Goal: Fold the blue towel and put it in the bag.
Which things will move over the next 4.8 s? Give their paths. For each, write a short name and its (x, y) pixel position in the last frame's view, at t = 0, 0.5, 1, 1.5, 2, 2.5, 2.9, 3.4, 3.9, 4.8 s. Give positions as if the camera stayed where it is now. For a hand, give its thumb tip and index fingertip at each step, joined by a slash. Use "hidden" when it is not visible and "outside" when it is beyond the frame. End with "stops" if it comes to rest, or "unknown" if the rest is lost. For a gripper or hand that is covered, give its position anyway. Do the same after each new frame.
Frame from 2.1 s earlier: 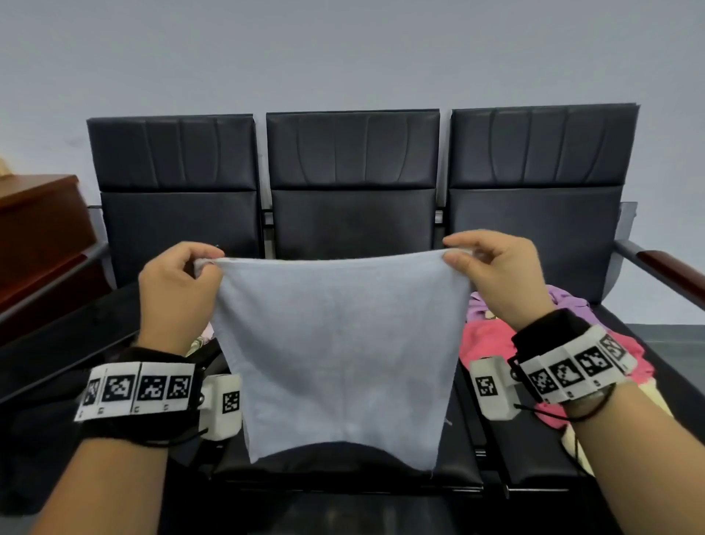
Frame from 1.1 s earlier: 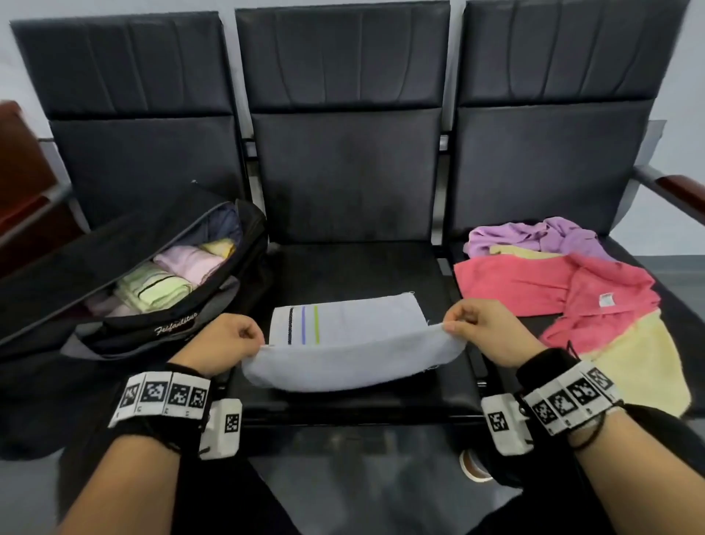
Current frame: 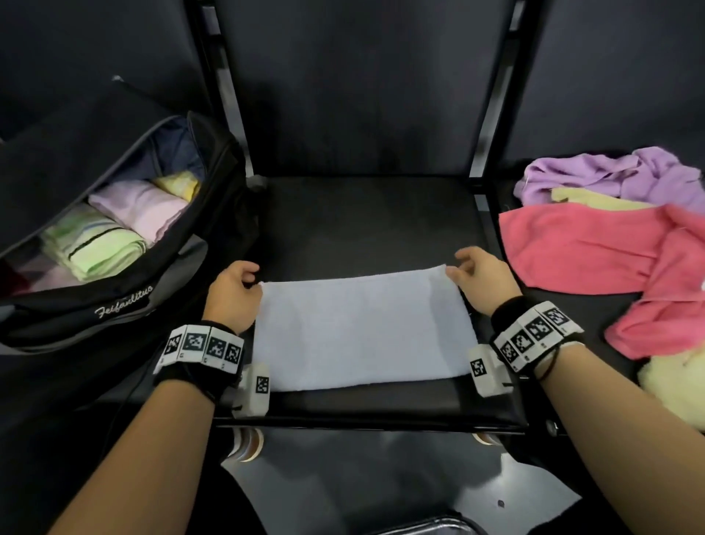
light blue towel: (363, 330) (366, 337) (382, 356) (335, 354) (331, 354) (334, 348) (331, 338) (335, 338) (360, 367) (359, 369)
left hand: (256, 285)/(259, 270) (265, 341)/(273, 333) (292, 335)/(302, 328) (306, 336)/(303, 322) (286, 350)/(301, 318) (307, 358)/(332, 352) (321, 373)/(331, 358) (296, 361)/(308, 358) (318, 353)/(310, 355) (317, 347)/(309, 323)
right hand: (449, 269)/(454, 258) (459, 321)/(465, 328) (467, 331)/(455, 316) (348, 340)/(346, 316) (362, 373)/(346, 352) (382, 408)/(354, 384) (385, 361)/(368, 347) (374, 369)/(368, 357) (399, 345)/(403, 344) (390, 345)/(402, 339)

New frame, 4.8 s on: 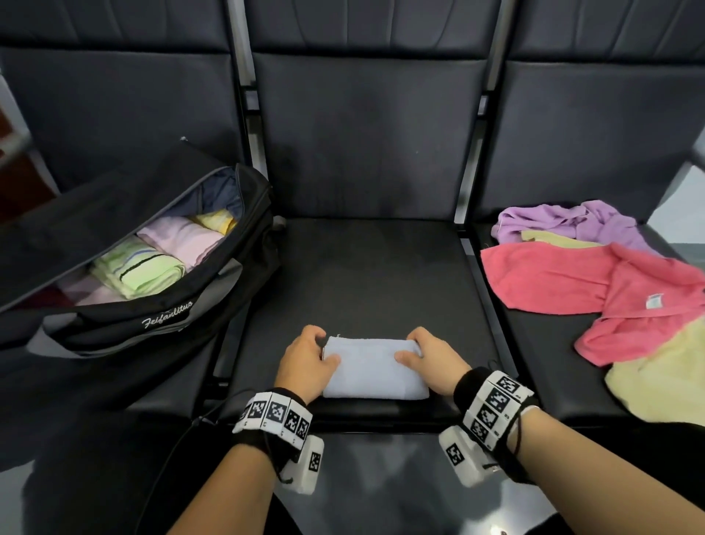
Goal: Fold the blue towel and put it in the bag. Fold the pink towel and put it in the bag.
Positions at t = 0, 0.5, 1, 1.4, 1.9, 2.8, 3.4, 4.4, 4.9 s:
light blue towel: (373, 368) (356, 357) (264, 313) (154, 241) (88, 296) (90, 306) (89, 289) stops
bright pink towel: (595, 289) (595, 289) (595, 289) (595, 289) (595, 289) (595, 289) (595, 289) (545, 292) (554, 276)
left hand: (333, 356)/(325, 336) (363, 360)/(355, 351) (260, 306)/(258, 293) (83, 273)/(87, 268) (26, 305)/(19, 283) (40, 294)/(47, 294) (199, 261)/(212, 252) (558, 324)/(566, 321) (640, 296)/(654, 258)
right hand: (397, 353)/(406, 348) (358, 337)/(346, 301) (262, 317)/(270, 290) (152, 242)/(161, 217) (86, 291)/(90, 275) (105, 306)/(96, 298) (280, 264)/(274, 240) (613, 338)/(587, 311) (655, 265)/(659, 253)

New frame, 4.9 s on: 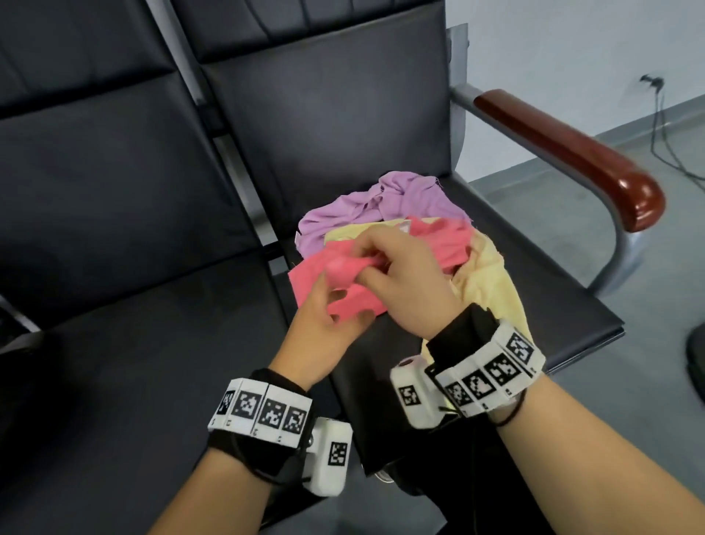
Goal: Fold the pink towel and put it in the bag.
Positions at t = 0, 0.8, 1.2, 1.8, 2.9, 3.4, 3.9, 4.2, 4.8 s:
bright pink towel: (369, 270) (205, 417) (112, 479) outside outside outside outside outside outside
left hand: (372, 311)/(364, 265) outside outside outside outside outside outside outside outside
right hand: (363, 276)/(354, 265) (184, 457)/(188, 439) (135, 487)/(123, 489) (90, 489)/(50, 509) (57, 526)/(58, 528) (92, 457)/(103, 472) outside outside (207, 444)/(201, 461)

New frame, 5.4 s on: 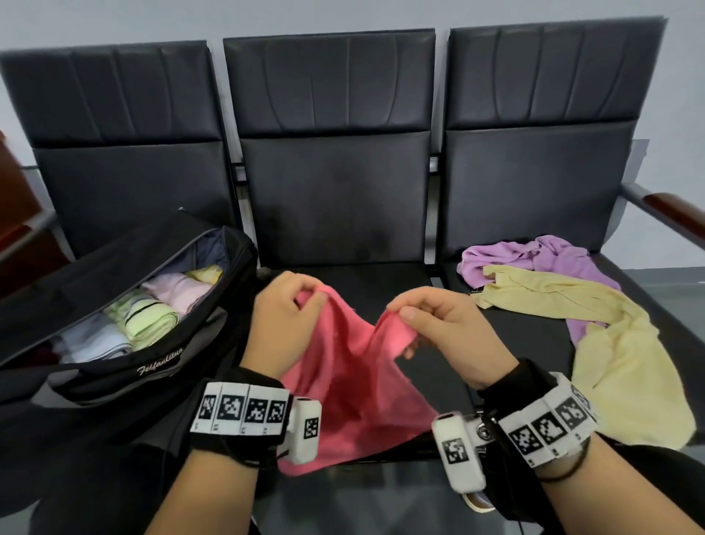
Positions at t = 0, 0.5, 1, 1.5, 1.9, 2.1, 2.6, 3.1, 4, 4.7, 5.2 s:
bright pink towel: (347, 386) (345, 404) (345, 412) (344, 408) (307, 383) (301, 373) (324, 344) (329, 312) (331, 225) (341, 398) (347, 378)
left hand: (316, 293)/(322, 294) (318, 327)/(321, 311) (338, 347)/(354, 330) (327, 338)/(340, 331) (239, 298)/(253, 283) (216, 290)/(228, 274) (184, 271)/(196, 251) (107, 243)/(128, 222) (171, 199)/(182, 186) (227, 406)/(237, 405) (249, 350)/(259, 346)
right hand: (403, 311)/(391, 309) (376, 344)/(369, 347) (340, 340)/(352, 341) (351, 361)/(353, 359) (393, 399)/(403, 393) (406, 367)/(406, 363) (439, 258)/(444, 258) (500, 199)/(494, 189) (469, 159)/(466, 152) (456, 364)/(456, 368) (437, 325)/(433, 326)

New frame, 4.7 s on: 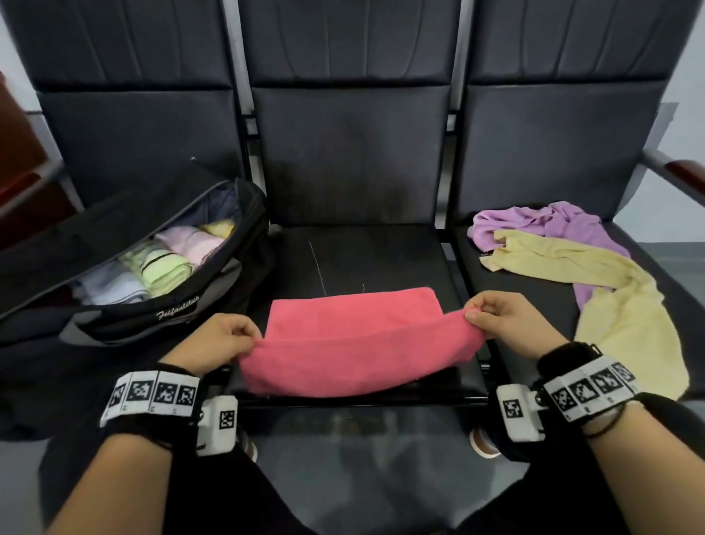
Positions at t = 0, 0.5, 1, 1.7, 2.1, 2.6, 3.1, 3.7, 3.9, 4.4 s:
bright pink towel: (355, 344) (359, 329) (360, 334) (384, 338) (379, 337) (335, 337) (335, 337) (337, 329) stops
left hand: (245, 348)/(255, 347) (263, 300)/(273, 297) (272, 305)/(273, 292) (296, 343)/(306, 342) (296, 339)/(305, 336) (300, 331)/(305, 331) (297, 348)/(311, 323) (345, 371)/(341, 353) (341, 376)/(336, 350) (311, 357)/(325, 351)
right hand: (467, 316)/(467, 319) (447, 282)/(444, 283) (432, 288)/(436, 283) (459, 326)/(460, 322) (447, 316)/(443, 314) (326, 331)/(327, 316) (360, 355)/(347, 339) (372, 374)/(358, 375) (377, 357)/(360, 352) (382, 356)/(367, 345)

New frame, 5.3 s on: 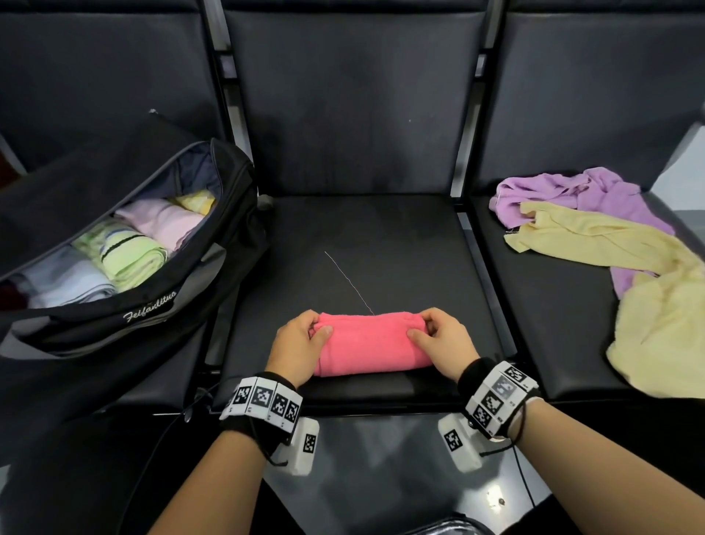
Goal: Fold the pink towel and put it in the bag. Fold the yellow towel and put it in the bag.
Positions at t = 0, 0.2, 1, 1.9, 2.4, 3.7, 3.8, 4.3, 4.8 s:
bright pink towel: (370, 343) (371, 342) (379, 346) (174, 285) outside outside outside outside outside
left hand: (327, 328)/(325, 332) (328, 327)/(323, 327) (376, 355)/(363, 291) (195, 268)/(186, 248) outside outside outside outside (53, 263)/(61, 232)
right hand: (410, 332)/(413, 325) (409, 335)/(410, 308) (406, 328)/(402, 317) (215, 282)/(215, 255) (25, 237)/(24, 215) (3, 323)/outside (1, 330)/outside (23, 348)/(6, 316) (147, 251)/(135, 214)

